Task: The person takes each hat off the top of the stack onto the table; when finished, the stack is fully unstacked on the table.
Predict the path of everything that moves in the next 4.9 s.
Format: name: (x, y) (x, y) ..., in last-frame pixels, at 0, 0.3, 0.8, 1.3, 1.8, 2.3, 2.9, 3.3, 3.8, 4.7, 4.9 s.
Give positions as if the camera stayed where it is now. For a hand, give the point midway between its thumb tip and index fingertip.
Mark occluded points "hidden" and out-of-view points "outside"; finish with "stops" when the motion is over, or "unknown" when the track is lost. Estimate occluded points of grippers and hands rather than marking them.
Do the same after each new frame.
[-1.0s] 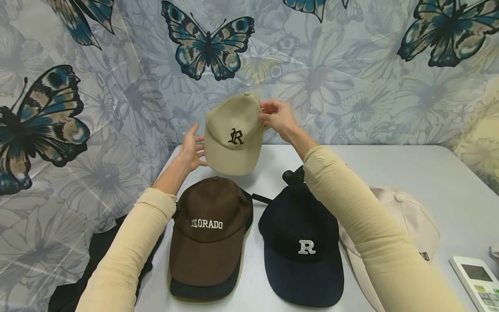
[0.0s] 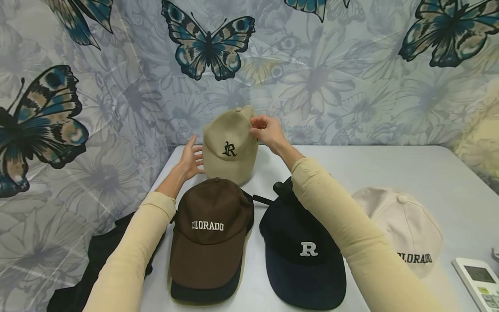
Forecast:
beige cap with black letter R: (230, 147) (229, 147) (226, 149) (224, 149) (222, 149) (230, 160) stops
right hand: (257, 127) (255, 129) (253, 131) (250, 130) (251, 129) (257, 123) (254, 124) (255, 134) (256, 153) (244, 186) (243, 188)

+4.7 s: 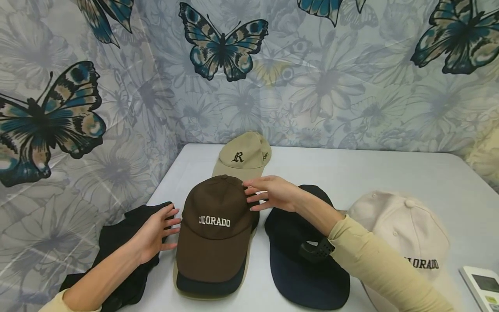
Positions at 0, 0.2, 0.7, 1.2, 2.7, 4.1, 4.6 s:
brown COLORADO cap: (215, 227) (215, 227) (215, 227) (215, 228) (223, 214) (258, 175) (268, 169)
left hand: (181, 207) (181, 210) (181, 221) (182, 224) (187, 208) (222, 172) (234, 164)
right hand: (253, 184) (252, 186) (250, 191) (250, 195) (260, 177) (298, 140) (308, 134)

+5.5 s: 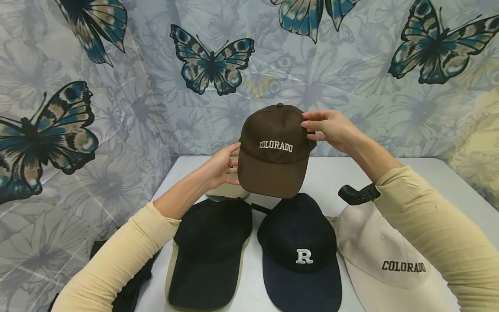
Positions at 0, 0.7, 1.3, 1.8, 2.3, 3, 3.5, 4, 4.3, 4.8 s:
brown COLORADO cap: (275, 151) (288, 146) (294, 152) (295, 157) (294, 163) (293, 166) stops
left hand: (248, 148) (264, 143) (276, 151) (276, 158) (272, 166) (274, 169) (272, 167) (270, 153) (263, 150) (244, 151)
right hand: (309, 120) (318, 118) (322, 120) (321, 126) (324, 132) (327, 139) (331, 138) (334, 129) (337, 124) (315, 131)

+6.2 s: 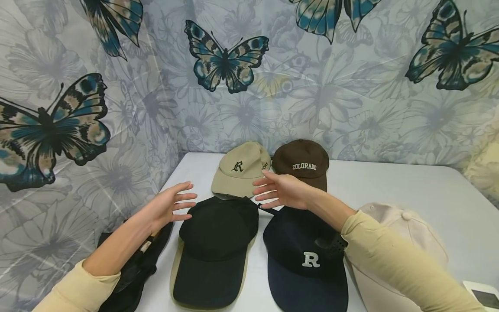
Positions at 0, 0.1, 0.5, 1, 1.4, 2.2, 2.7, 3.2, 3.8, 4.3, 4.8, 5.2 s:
plain black cap: (215, 248) (215, 248) (215, 248) (215, 248) (215, 248) (220, 247) (222, 243) (223, 241) (227, 238) (237, 233) (256, 226) (272, 219)
left hand: (197, 185) (195, 188) (186, 206) (182, 227) (185, 235) (186, 248) (187, 246) (183, 238) (182, 234) (184, 226) (192, 215) (207, 205)
right hand: (265, 179) (262, 181) (250, 194) (249, 203) (248, 205) (247, 206) (249, 208) (249, 206) (249, 201) (254, 192) (265, 181) (279, 172)

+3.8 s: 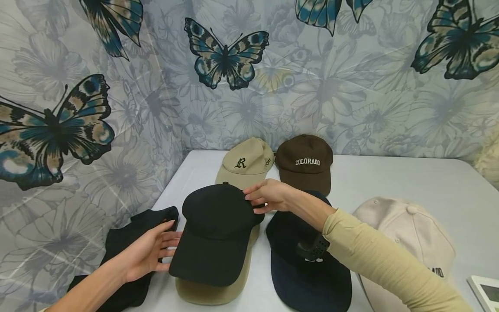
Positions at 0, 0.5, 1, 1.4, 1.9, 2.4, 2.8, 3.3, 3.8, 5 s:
plain black cap: (216, 232) (219, 225) (228, 215) (242, 204) (259, 193) (284, 182) (304, 175) (324, 169) (340, 159) (364, 157)
left hand: (185, 229) (186, 222) (194, 211) (208, 202) (227, 189) (253, 176) (274, 169) (293, 161) (312, 152) (335, 152)
right hand: (251, 197) (256, 188) (266, 177) (280, 168) (300, 158) (326, 151) (344, 145) (364, 138) (381, 129) unknown

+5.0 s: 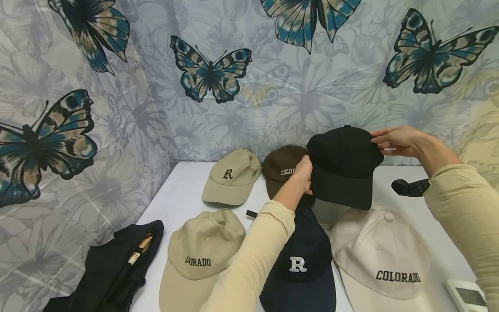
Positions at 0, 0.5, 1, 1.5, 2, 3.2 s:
plain black cap: (344, 166) (349, 166) (354, 165) (359, 166) (356, 169) (355, 174)
left hand: (317, 161) (323, 163) (325, 166) (332, 167) (331, 170) (328, 170)

